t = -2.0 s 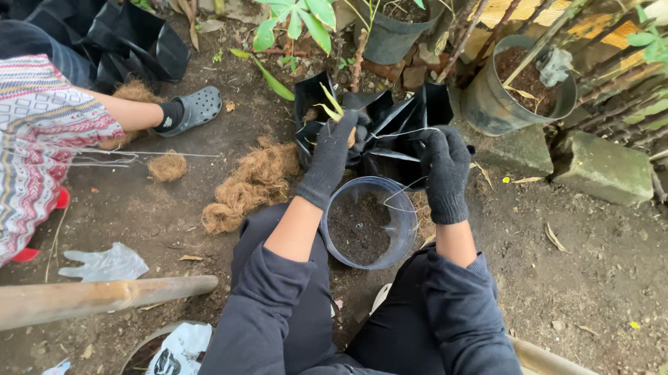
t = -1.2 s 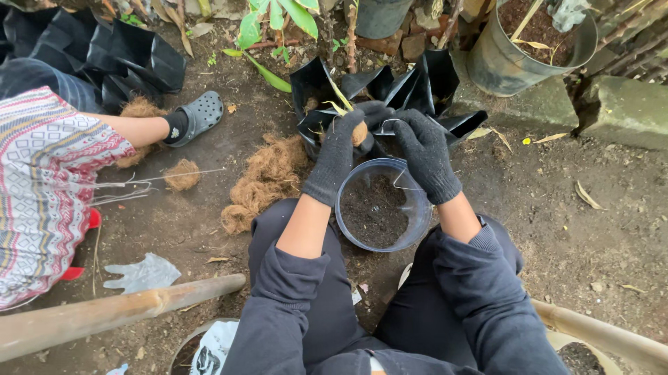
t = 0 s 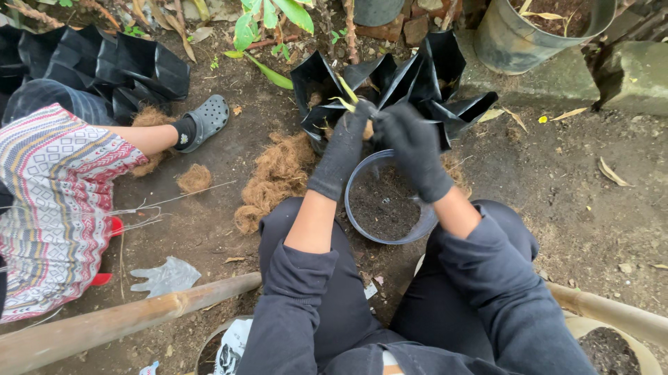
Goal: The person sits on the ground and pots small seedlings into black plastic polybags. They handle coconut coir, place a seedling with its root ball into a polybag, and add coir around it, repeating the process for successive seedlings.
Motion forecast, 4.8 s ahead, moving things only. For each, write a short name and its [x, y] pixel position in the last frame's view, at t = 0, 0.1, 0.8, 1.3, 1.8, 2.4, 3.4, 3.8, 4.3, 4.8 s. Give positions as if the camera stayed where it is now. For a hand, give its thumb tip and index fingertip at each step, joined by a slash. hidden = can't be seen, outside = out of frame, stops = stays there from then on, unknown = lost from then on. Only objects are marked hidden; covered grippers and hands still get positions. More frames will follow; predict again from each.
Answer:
seedling with coir-wrapped root ball: [362, 121] [358, 116] [373, 127] [369, 115] [381, 105] [401, 125] [409, 117] [392, 111] [412, 120] [413, 120]
short white string: [401, 164] [401, 165] [400, 171] [373, 135] [379, 138] [387, 142] [382, 145] [381, 146] [424, 104] hidden
left hand: [364, 103]/[378, 122] [353, 97]/[369, 113] [366, 114]/[385, 122] [387, 120]/[388, 108] [371, 97]/[384, 98] [404, 133]/[404, 119] [405, 131]/[411, 115] [382, 112]/[397, 106] [407, 125]/[412, 113] [419, 129]/[415, 106]
right hand: [384, 125]/[378, 124] [364, 148]/[363, 143] [379, 110]/[372, 106] [393, 101]/[391, 103] [385, 137]/[382, 129] [433, 103]/[434, 108] [421, 134]/[415, 139] [376, 184]/[374, 180] [428, 110]/[426, 110] [427, 118]/[422, 121]

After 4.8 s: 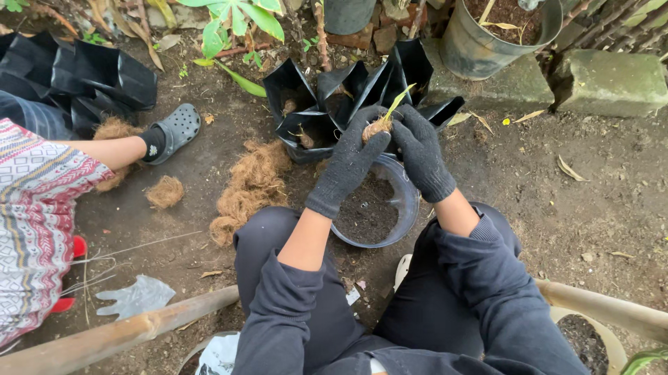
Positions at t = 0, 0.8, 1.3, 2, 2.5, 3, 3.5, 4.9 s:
seedling with coir-wrapped root ball: [380, 126] [367, 111] [339, 113] [356, 126] [352, 112] [357, 113] [357, 119] [341, 118]
left hand: [385, 135]/[381, 112] [365, 124]/[369, 115] [339, 122]/[354, 110] [347, 113]/[367, 114] [364, 119]/[368, 109] [353, 120]/[360, 101] [372, 130]/[369, 117] [349, 120]/[350, 116]
right hand: [394, 123]/[389, 127] [380, 130]/[374, 130] [370, 129]/[370, 128] [381, 121]/[381, 121] [379, 125]/[377, 124] [383, 121]/[380, 125] [384, 124]/[381, 129] [353, 157]/[350, 144]

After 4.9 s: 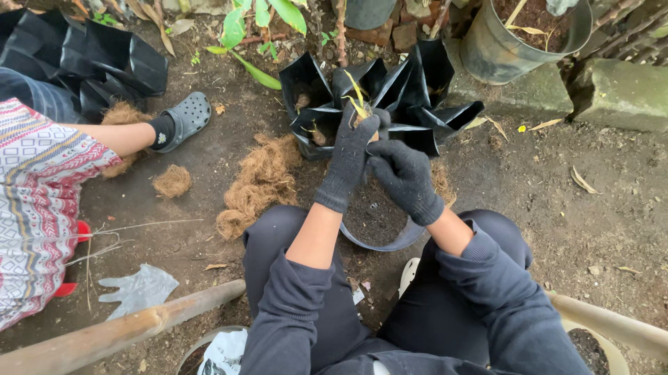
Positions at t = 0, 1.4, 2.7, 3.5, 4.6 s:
seedling with coir-wrapped root ball: [364, 118] [375, 123] [374, 129] [380, 105] [382, 104]
left hand: [372, 120]/[374, 116] [375, 125]/[385, 116] [361, 113]/[378, 113] [381, 113]/[386, 102] [378, 122]/[394, 120]
right hand: [374, 160]/[373, 146] [396, 131]/[392, 137] [391, 130]/[392, 127] [396, 119]/[398, 107] [383, 110]/[383, 113]

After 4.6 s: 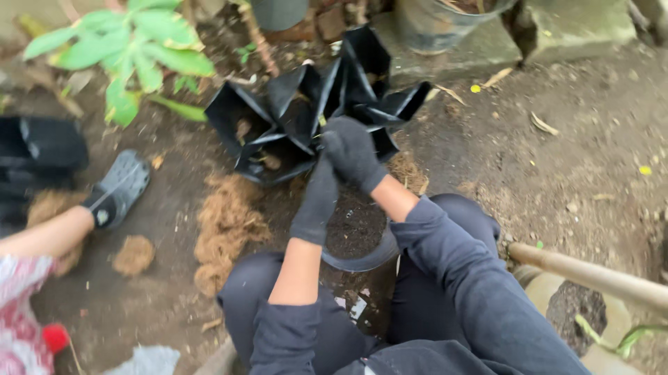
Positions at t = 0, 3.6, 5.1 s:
round clump of brown coir: [134, 255] hidden [351, 154]
left hand: [324, 145]/[342, 133] [153, 256]/[146, 256] [306, 207]/[327, 186]
right hand: [325, 134]/[327, 134] [235, 274]/[229, 265] [386, 183]/[373, 164]

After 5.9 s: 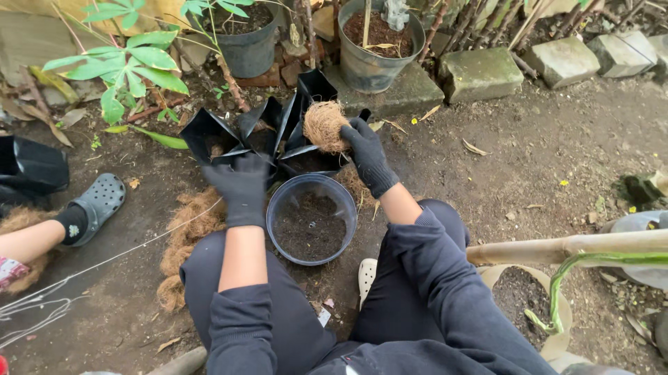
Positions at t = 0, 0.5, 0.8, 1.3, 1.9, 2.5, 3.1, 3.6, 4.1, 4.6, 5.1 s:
round clump of brown coir: [327, 126] [322, 123] [310, 121] [259, 140] [299, 141] [287, 143] [295, 145] [294, 145] [290, 144] [288, 145] [276, 148]
left hand: [203, 169]/[222, 159] [107, 182]/[134, 148] [236, 139]/[263, 127] [241, 143]/[253, 126] [290, 142]/[298, 125] [266, 142]/[280, 134] [276, 143]/[289, 137] [275, 142]/[288, 137] [274, 142]/[284, 134] [273, 142]/[284, 136] [275, 150]/[271, 133]
right hand: [344, 128]/[342, 130] [337, 129]/[335, 122] [314, 134]/[322, 124] [282, 177]/[273, 162] [296, 135]/[293, 126] [283, 163]/[280, 150] [289, 171]/[287, 154] [288, 171]/[287, 157] [305, 138]/[301, 134] [298, 156]/[298, 151] [308, 143]/[308, 131]

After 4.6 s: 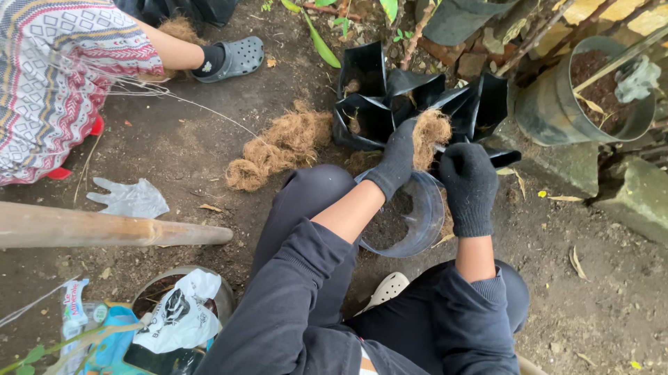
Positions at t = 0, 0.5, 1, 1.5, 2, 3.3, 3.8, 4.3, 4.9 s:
round clump of brown coir: [430, 136] [428, 136] [445, 150] [371, 182] [342, 191] hidden hidden hidden hidden
left hand: [420, 124]/[433, 125] [426, 137]/[435, 119] [428, 137]/[430, 127] [338, 186]/[328, 157] [209, 108]/[227, 92] [245, 109]/[243, 109] unknown
right hand: [444, 160]/[449, 156] [468, 158]/[476, 146] [468, 160]/[469, 149] [387, 172]/[383, 161] [345, 175]/[340, 166] [244, 191]/[241, 168] [275, 203]/[276, 194] [271, 188]/[269, 176] [250, 179]/[244, 169]

